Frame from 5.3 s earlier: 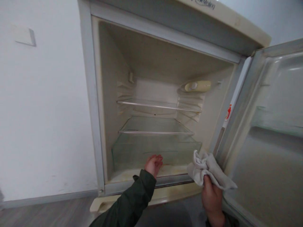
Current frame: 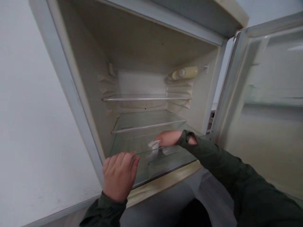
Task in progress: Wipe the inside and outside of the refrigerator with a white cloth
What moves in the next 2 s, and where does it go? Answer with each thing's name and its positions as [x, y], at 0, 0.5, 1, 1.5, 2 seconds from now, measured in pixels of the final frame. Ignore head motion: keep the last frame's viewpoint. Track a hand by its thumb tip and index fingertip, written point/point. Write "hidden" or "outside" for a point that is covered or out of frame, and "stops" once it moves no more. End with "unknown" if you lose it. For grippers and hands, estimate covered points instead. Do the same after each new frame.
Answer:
white cloth: [155, 147] [121, 153] [192, 154] [170, 162] [178, 147]
clear plastic crisper drawer: [154, 158] [165, 153] [158, 156] [156, 154] [153, 146]
left hand: [137, 157]/[135, 157] [90, 176]/[81, 163] [104, 138]/[86, 134] [96, 143]/[91, 142] [93, 145]/[91, 144]
right hand: [159, 144]/[158, 146] [115, 179]/[113, 175] [179, 163]/[179, 156] [161, 174]/[158, 167] [161, 155]/[165, 152]

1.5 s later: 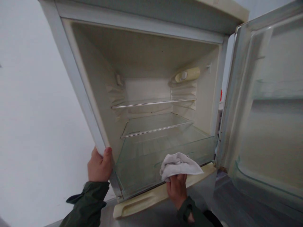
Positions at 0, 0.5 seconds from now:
white cloth: [178, 165] [186, 150]
clear plastic crisper drawer: [163, 158] [160, 149]
right hand: [170, 178]/[166, 171] [168, 159]/[173, 155]

